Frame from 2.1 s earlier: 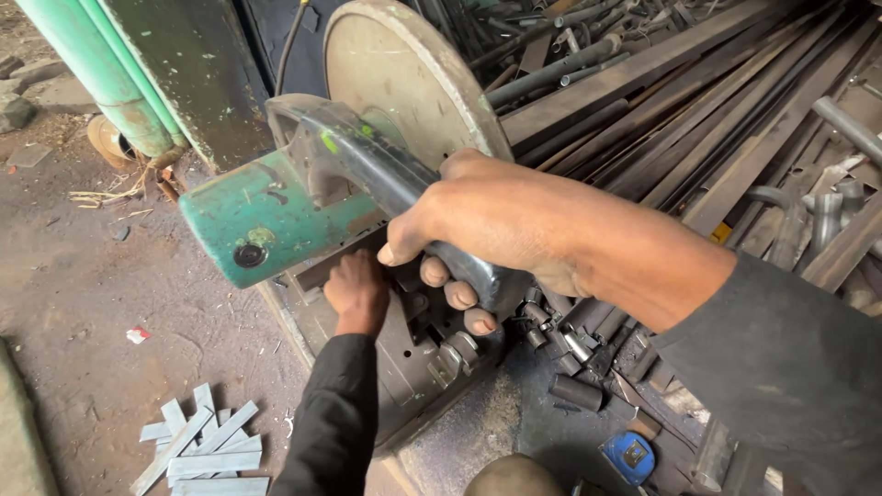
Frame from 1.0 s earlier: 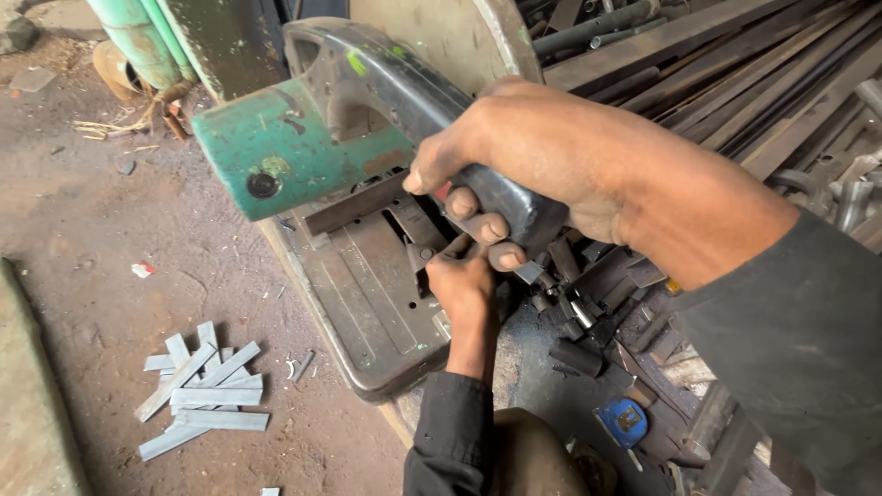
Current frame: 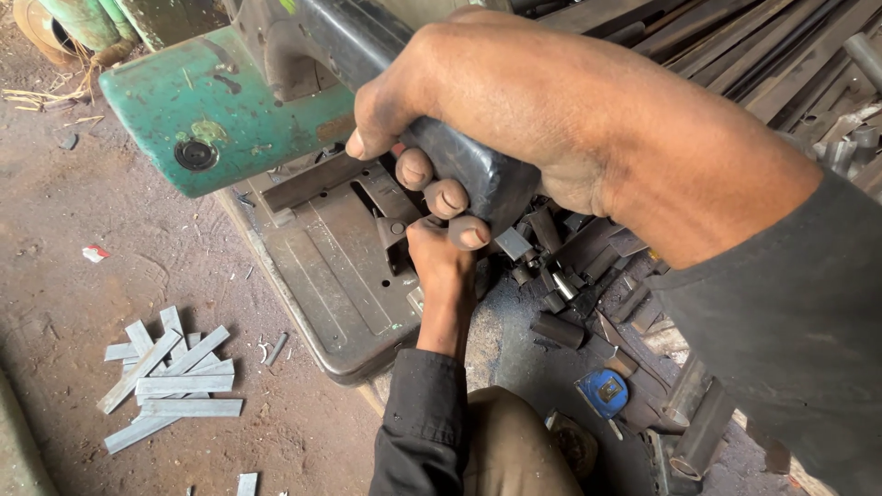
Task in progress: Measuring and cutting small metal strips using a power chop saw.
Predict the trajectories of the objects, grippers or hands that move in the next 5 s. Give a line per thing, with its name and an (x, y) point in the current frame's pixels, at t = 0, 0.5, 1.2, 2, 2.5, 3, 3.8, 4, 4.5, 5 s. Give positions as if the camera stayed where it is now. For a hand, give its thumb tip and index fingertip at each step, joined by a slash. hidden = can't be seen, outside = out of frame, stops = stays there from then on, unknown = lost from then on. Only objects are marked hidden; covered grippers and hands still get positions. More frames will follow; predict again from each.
green chop saw head with black handle: (314, 48) (306, 54) (308, 47) (308, 55) (352, 66) (321, 64) (341, 146) stops
blue and white tape measure: (604, 391) (604, 391) (604, 391) (604, 391) (604, 391) (604, 391) (604, 391) (586, 403) (608, 405) (353, 486)
flat grey metal strip: (496, 231) (559, 250) (446, 223) (514, 290) (269, 430) (188, 419) stops
flat grey metal strip: (248, 485) (248, 485) (248, 485) (248, 485) (248, 485) (244, 489) (346, 418) (347, 462) outside outside
left hand: (474, 223)/(471, 221) (548, 220)/(527, 203) (455, 238)/(433, 229) (516, 296)/(499, 291) (266, 416)/(267, 410) (252, 490)/outside (296, 360)/(327, 347) (250, 427)/(312, 372) (307, 471)/(415, 382) (305, 469)/(377, 412)
right hand: (369, 141)/(367, 154) (367, 143)/(373, 152) (369, 134)/(379, 156) (363, 139)/(368, 146) (470, 117)/(455, 128) (431, 134)/(446, 147) (597, 405)/(580, 376) (615, 428)/(590, 376) (584, 427)/(593, 383) outside/(336, 445)

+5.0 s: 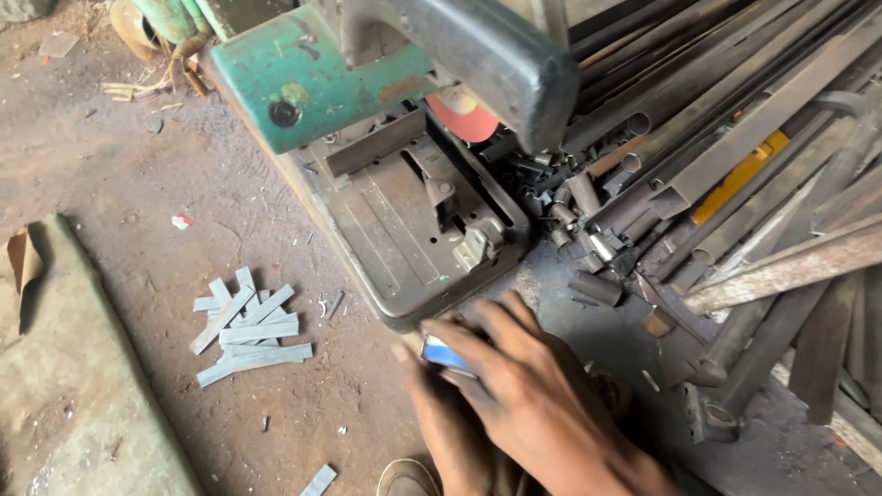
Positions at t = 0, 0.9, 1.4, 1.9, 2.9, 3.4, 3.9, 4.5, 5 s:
blue and white tape measure: (446, 354) (678, 422) (632, 408) (619, 416) (610, 413) (608, 412) (598, 409) (613, 414) (597, 358)
flat grey metal strip: (520, 377) (520, 393) (524, 415) (519, 409) (519, 401) (516, 401) (519, 406) (506, 405) (486, 389)
small white chalk piece: (650, 380) (650, 380) hidden hidden (601, 377) (582, 393) (588, 398) (634, 371) (670, 350)
left hand: (401, 355)/(453, 321) (419, 379)/(435, 401) (407, 391)/(429, 409) (410, 385)/(433, 406) (419, 380)/(436, 399) (414, 378)/(439, 400) (415, 382)/(439, 405) (403, 382)/(430, 372) (390, 378)/(437, 360)
right hand: (459, 380)/(435, 320) (673, 441)/(660, 397) (655, 384)/(636, 357) (678, 378)/(663, 367) (621, 384)/(607, 367) (589, 406)/(584, 384) (592, 411)/(579, 378) (623, 443)/(622, 402) (622, 388)/(618, 334)

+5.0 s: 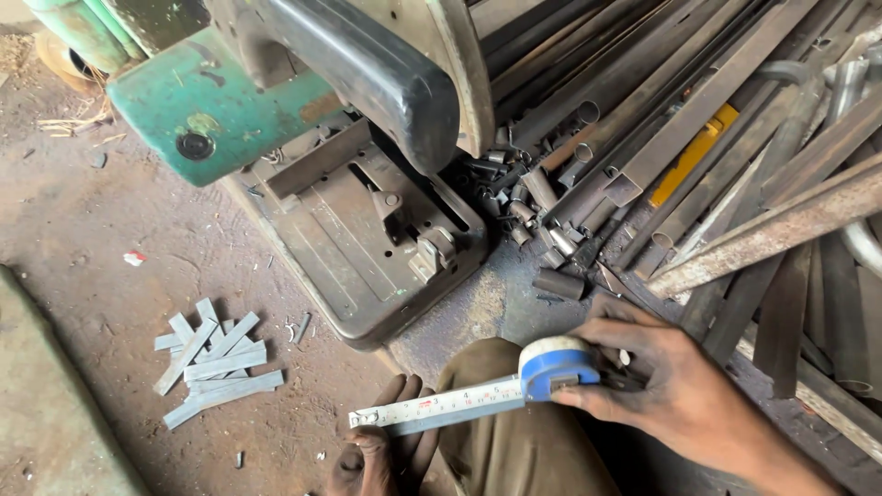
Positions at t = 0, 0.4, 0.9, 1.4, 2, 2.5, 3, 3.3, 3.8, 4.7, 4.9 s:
green chop saw head with black handle: (296, 55) (296, 55) (296, 55) (296, 55) (307, 51) (335, 82) (346, 102) (347, 103) (348, 106) (356, 115) (352, 123)
blue and white tape measure: (557, 369) (558, 331) (577, 325) (582, 350) stops
flat grey metal strip: (444, 417) (455, 404) (327, 408) (326, 184) hidden hidden hidden hidden hidden hidden hidden
left hand: (345, 417)/(399, 387) (387, 408)/(400, 404) (367, 372)/(353, 382) (319, 198)/(296, 198) (316, 174)/(299, 160) (310, 165)/(302, 160) (313, 177)/(314, 169) (312, 174)/(312, 168) (318, 169)/(314, 162) (327, 169)/(318, 162) (331, 166)/(318, 158)
right hand: (578, 403)/(573, 343) (570, 357)/(567, 316) (581, 340)/(583, 316) (628, 327)/(614, 297) (342, 78)/(361, 15) (349, 166)/(380, 125) (377, 218)/(379, 187) (387, 221)/(397, 191) (385, 224)/(385, 193) (409, 238)/(414, 217) (397, 246)/(395, 214)

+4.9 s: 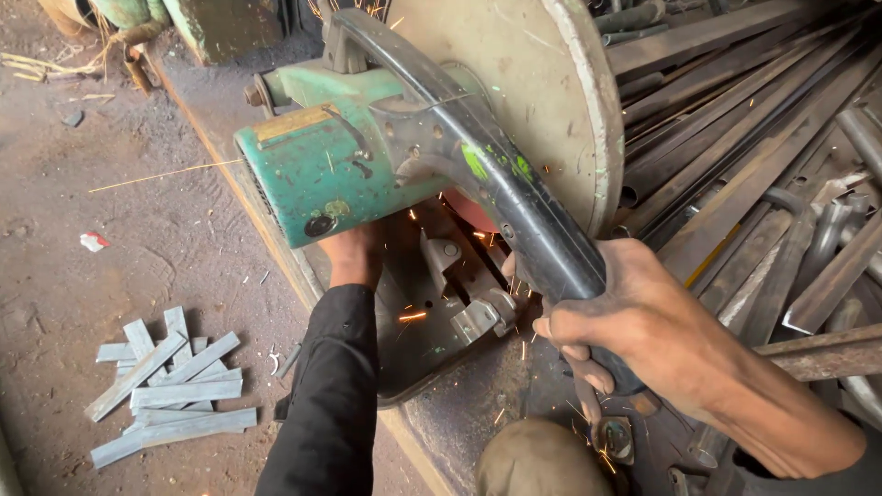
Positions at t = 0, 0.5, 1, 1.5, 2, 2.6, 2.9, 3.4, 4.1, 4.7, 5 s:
green chop saw head with black handle: (441, 158) (447, 164) (447, 171) (445, 177) (445, 177) (445, 174) (446, 82) (454, 68) (459, 62) (471, 56) (468, 58)
flat grey metal strip: hidden hidden hidden hidden hidden hidden hidden hidden (520, 269) (507, 237) (541, 249)
left hand: (380, 191)/(366, 178) (370, 197)/(366, 188) (371, 193)/(368, 183) (372, 195)/(365, 182) (373, 206)/(367, 196) (367, 212)/(362, 192) (378, 208)/(377, 175) (387, 216)/(387, 191) (535, 273)/(515, 267) (520, 243)/(514, 238) (543, 246)/(554, 245)
right hand: (544, 325)/(522, 280) (543, 337)/(534, 298) (537, 337)/(537, 302) (542, 348)/(539, 322) (533, 348)/(521, 305) (516, 332)/(520, 289) (533, 205)/(567, 183) (560, 163)/(570, 179) (585, 161)/(569, 183) (595, 154)/(596, 183) (595, 156)/(584, 182)

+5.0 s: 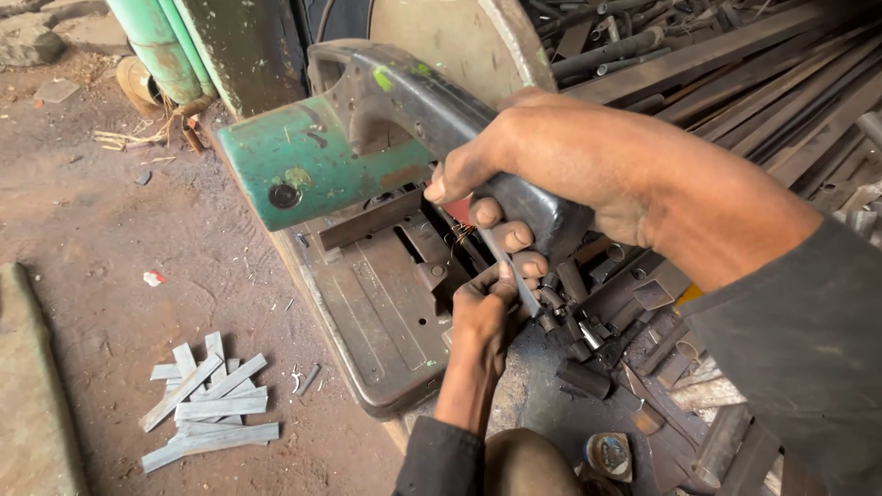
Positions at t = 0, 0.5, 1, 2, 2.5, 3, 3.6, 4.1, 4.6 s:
green chop saw head with black handle: (391, 117) (386, 123) (370, 132) (375, 131) (393, 133) stops
blue and white tape measure: (608, 455) (608, 455) (608, 455) (608, 455) (608, 455) (597, 466) (645, 447) (598, 458) (396, 494)
flat grey metal strip: (507, 269) (515, 267) (394, 340) (202, 418) stops
flat grey metal strip: hidden hidden hidden outside outside outside (429, 462) (473, 478) outside
left hand: (507, 266)/(521, 265) (512, 267)/(526, 273) (396, 368)/(399, 354) outside unknown
right hand: (441, 188)/(449, 207) (436, 189)/(445, 209) (421, 189)/(440, 210) (400, 167)/(425, 187) (614, 416)/(597, 390) (641, 478)/(584, 428) (684, 459)/(656, 418) outside/(605, 409) outside/(394, 465)

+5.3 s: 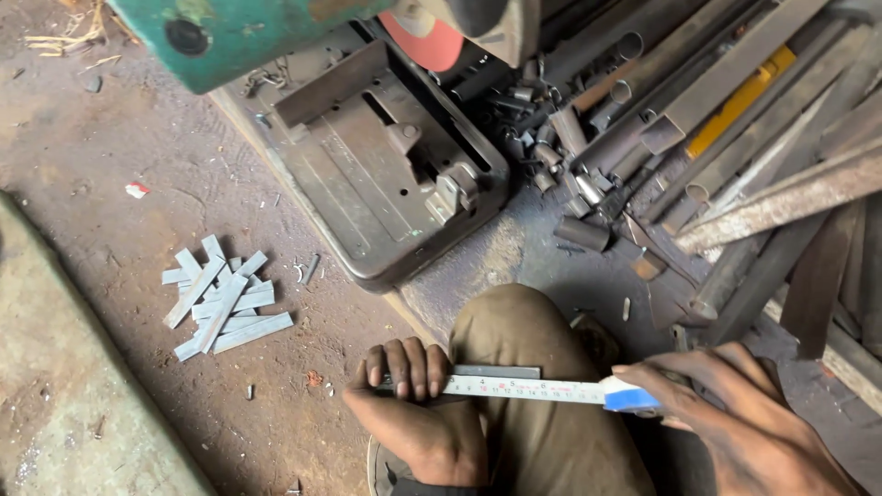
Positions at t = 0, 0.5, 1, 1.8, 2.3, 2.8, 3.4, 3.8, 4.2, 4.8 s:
blue and white tape measure: (633, 395) (599, 400) (571, 429) (578, 419) (558, 414) (573, 411) (590, 408) (595, 403) (600, 398) (533, 280)
flat grey metal strip: (466, 372) (487, 400) (462, 414) (473, 407) (465, 405) (458, 404) (467, 398) (476, 399) (472, 395) (487, 412)
small white chalk piece: (626, 309) (626, 309) (606, 333) (553, 399) hidden hidden (655, 334) (637, 319) (618, 303) (592, 280)
left hand: (362, 358)/(382, 379) (360, 390)/(383, 409) (415, 392)/(409, 413) (357, 410)/(383, 433) (352, 413)/(385, 430) (350, 411)/(383, 430) (368, 407)/(385, 425) (376, 401)/(390, 425) (369, 397)/(391, 414) (370, 397)/(377, 385)
right hand: (675, 428)/(634, 368) (630, 409)/(600, 365) (637, 287)/(641, 282) (568, 410)/(552, 388) (554, 410)/(551, 401) (542, 409)/(535, 390) (638, 365)/(624, 339) (609, 441)/(593, 388) (612, 443)/(600, 389) (535, 312)/(540, 282)

